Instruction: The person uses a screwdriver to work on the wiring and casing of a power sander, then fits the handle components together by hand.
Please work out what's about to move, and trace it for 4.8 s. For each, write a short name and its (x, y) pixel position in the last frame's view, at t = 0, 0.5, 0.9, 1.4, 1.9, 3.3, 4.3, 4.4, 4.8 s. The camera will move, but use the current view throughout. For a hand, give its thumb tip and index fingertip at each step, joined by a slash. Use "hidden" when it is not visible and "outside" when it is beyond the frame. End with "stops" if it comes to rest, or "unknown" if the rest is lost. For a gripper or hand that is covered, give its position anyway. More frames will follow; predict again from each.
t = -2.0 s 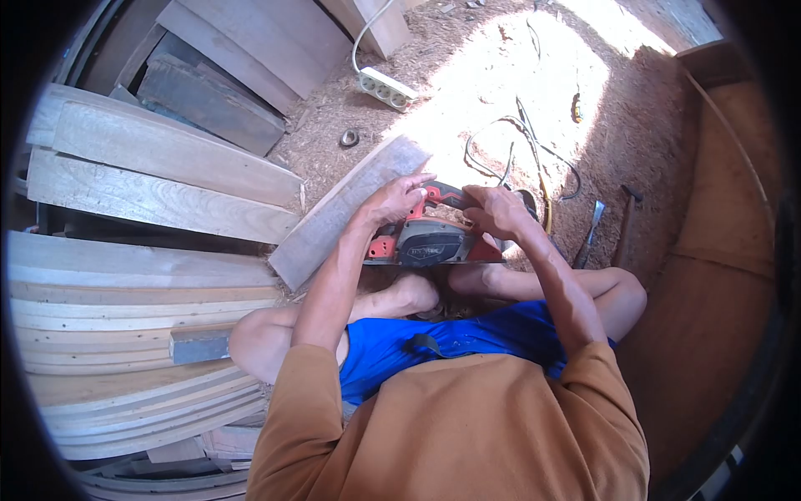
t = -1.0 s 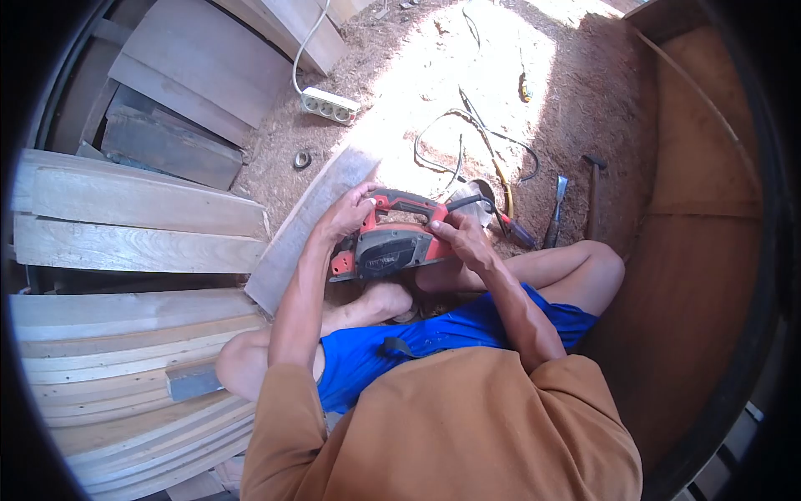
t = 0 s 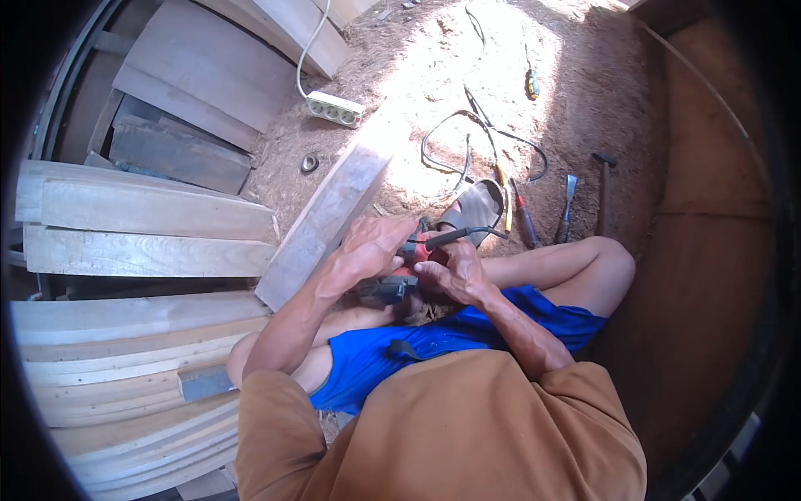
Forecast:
red and grey electric planer/sander: (394, 267) (390, 267) (392, 264) (394, 257) (397, 247) (393, 233) stops
left hand: (398, 261)/(418, 226) (398, 258)/(412, 226) (400, 252)/(408, 228) (404, 242)/(412, 221) (405, 224)/(412, 211) (410, 211)/(410, 191) (411, 205)/(433, 190) stops
right hand: (420, 267)/(425, 246) (418, 258)/(419, 239) (420, 253)/(425, 240) (420, 250)/(422, 233) (445, 224)/(436, 225) (445, 223)/(443, 220) (456, 220)/(440, 213) (454, 218)/(439, 209) (443, 222)/(438, 220)

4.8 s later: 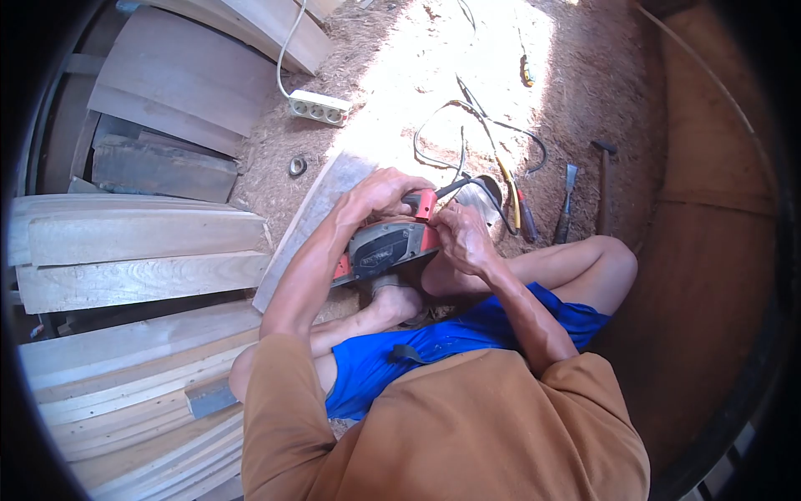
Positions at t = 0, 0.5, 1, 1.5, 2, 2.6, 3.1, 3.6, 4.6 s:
red and grey electric planer/sander: (387, 238) (385, 240) (387, 241) (387, 246) (390, 247) (389, 249) (389, 249) (389, 252) (390, 263)
left hand: (407, 212)/(428, 188) (408, 216)/(424, 193) (408, 218)/(422, 195) (411, 223)/(424, 198) (398, 202)/(387, 196) (370, 181)/(371, 188) (378, 183)/(375, 191) (379, 190)/(382, 185) (367, 271)/(360, 242)
right hand: (440, 225)/(435, 223) (423, 210)/(420, 207) (439, 203)/(438, 199) (424, 216)/(427, 222) (423, 230)/(421, 223) (426, 236)/(422, 228) (451, 235)/(452, 228) (433, 240)/(437, 219) (437, 260)/(436, 232)

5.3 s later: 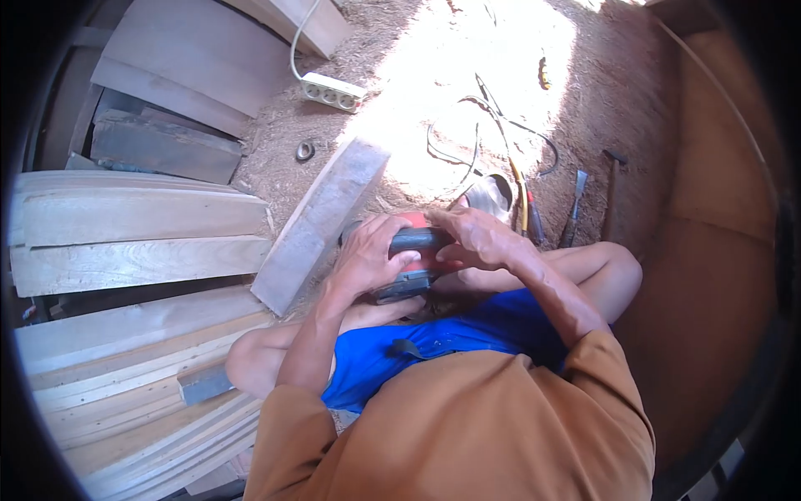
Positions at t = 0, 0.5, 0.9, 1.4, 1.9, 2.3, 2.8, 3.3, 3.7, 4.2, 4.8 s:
red and grey electric planer/sander: (411, 257) (421, 258) (416, 254) (401, 252) (396, 252) (379, 271) (389, 273) (409, 318) (411, 312) (411, 310) (416, 305)
left hand: (412, 255)/(407, 226) (436, 244)/(424, 228) (435, 234)/(420, 222) (433, 214)/(417, 205) (372, 246)/(372, 213) (376, 265)/(370, 240) (384, 274)/(372, 252) (366, 293)/(376, 302) (391, 299)/(378, 299) (373, 277)/(374, 279) (391, 292)/(384, 273)
right hand: (446, 255)/(438, 229) (457, 246)/(454, 225) (449, 241)/(449, 228) (448, 239)/(449, 230) (460, 223)/(465, 219) (381, 256)/(375, 221) (391, 256)/(382, 227) (397, 285)/(383, 267) (382, 284)/(373, 267) (394, 265)/(396, 264) (468, 242)/(469, 238)

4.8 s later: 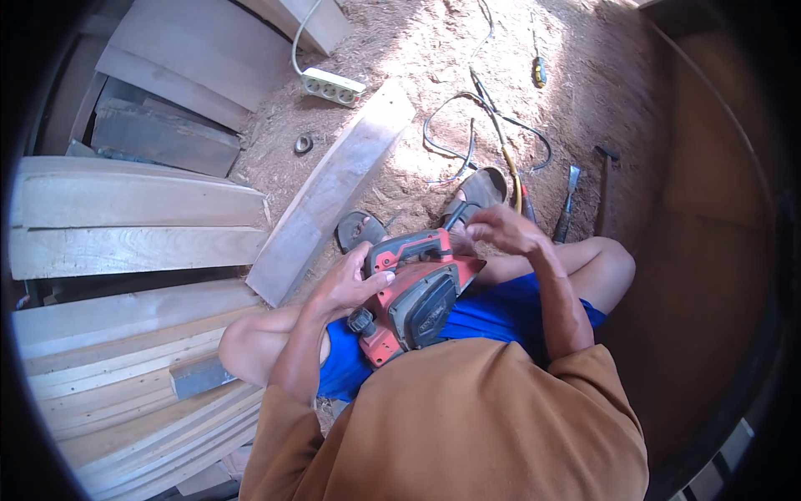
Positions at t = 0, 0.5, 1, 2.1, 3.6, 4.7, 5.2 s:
left hand: (388, 279)/(381, 261) (385, 262)/(385, 247) (389, 259)/(383, 254) (388, 243)/(400, 255) (389, 284)/(375, 267) (373, 272)/(377, 258) (377, 274)/(381, 257)
right hand: (464, 229)/(465, 227) (451, 254)/(453, 252) (460, 215)/(457, 205) (433, 254)/(425, 233) (401, 275)/(394, 247) (388, 257)/(372, 235) (389, 270)/(378, 247)

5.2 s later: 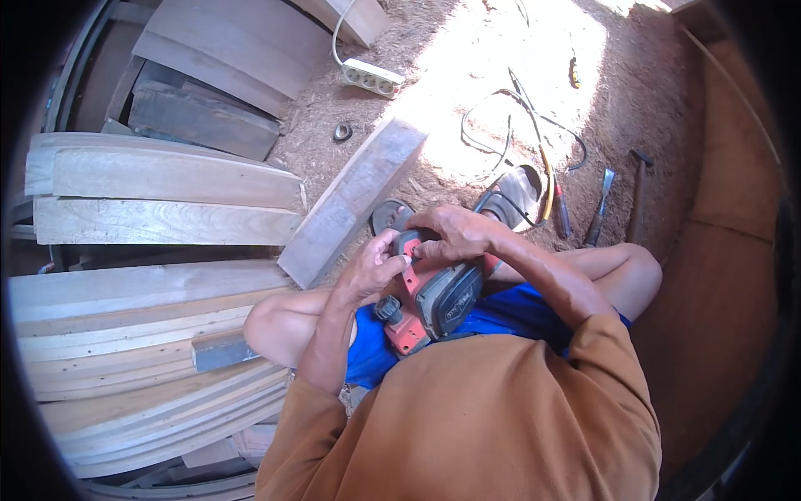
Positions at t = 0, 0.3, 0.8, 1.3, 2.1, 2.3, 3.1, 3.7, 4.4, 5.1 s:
red and grey electric planer/sander: (437, 284) (436, 284) (433, 286) (438, 284) (450, 247) (445, 245) (447, 247) (444, 237) (454, 235) (427, 225)
left hand: (408, 260)/(413, 244) (408, 260)/(413, 247) (398, 249)/(397, 256) (415, 269)/(415, 246) (415, 223)/(438, 207) (414, 213)/(439, 199) (425, 218)/(436, 202) (420, 221)/(440, 200) (435, 201)/(449, 180) (401, 185)/(405, 166)
right hand: (420, 256)/(411, 234) (422, 253)/(410, 233) (418, 259)/(415, 234) (436, 259)/(432, 241) (439, 238)/(432, 235) (429, 206)/(427, 221) (426, 211)/(438, 226) (448, 240)/(460, 225) (464, 242)/(478, 221) (447, 195)/(450, 183)

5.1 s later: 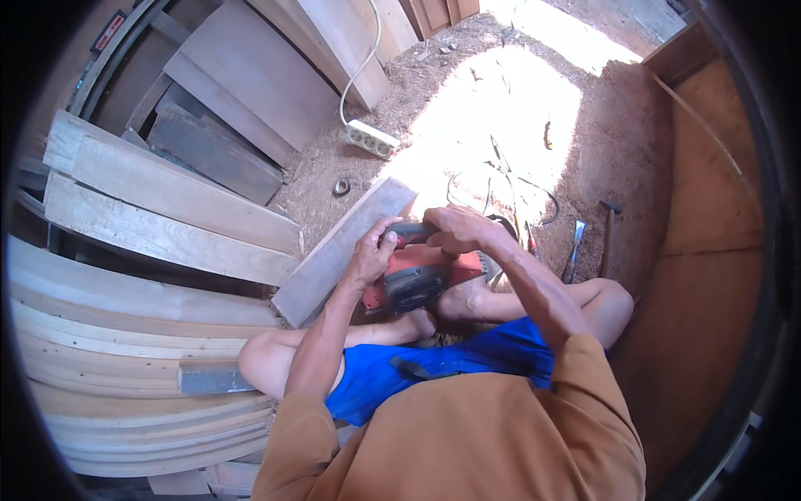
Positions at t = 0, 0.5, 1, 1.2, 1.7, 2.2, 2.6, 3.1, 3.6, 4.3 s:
red and grey electric planer/sander: (416, 269) (414, 258) (411, 252) (411, 251) (414, 250) (413, 251) (413, 224) stops
left hand: (394, 234)/(398, 219) (395, 220)/(396, 212) (388, 215)/(394, 211) (388, 211)/(393, 207) (391, 211)/(395, 209) (393, 220)/(400, 217) stops
right hand: (434, 242)/(436, 233) (427, 221)/(425, 210) (494, 233)/(500, 227) (487, 240)/(494, 229) (541, 104)/(545, 107) (482, 91)/(484, 97) (449, 72)/(448, 68) (441, 65)/(441, 63) (458, 55)/(456, 56) (442, 66)/(445, 67)

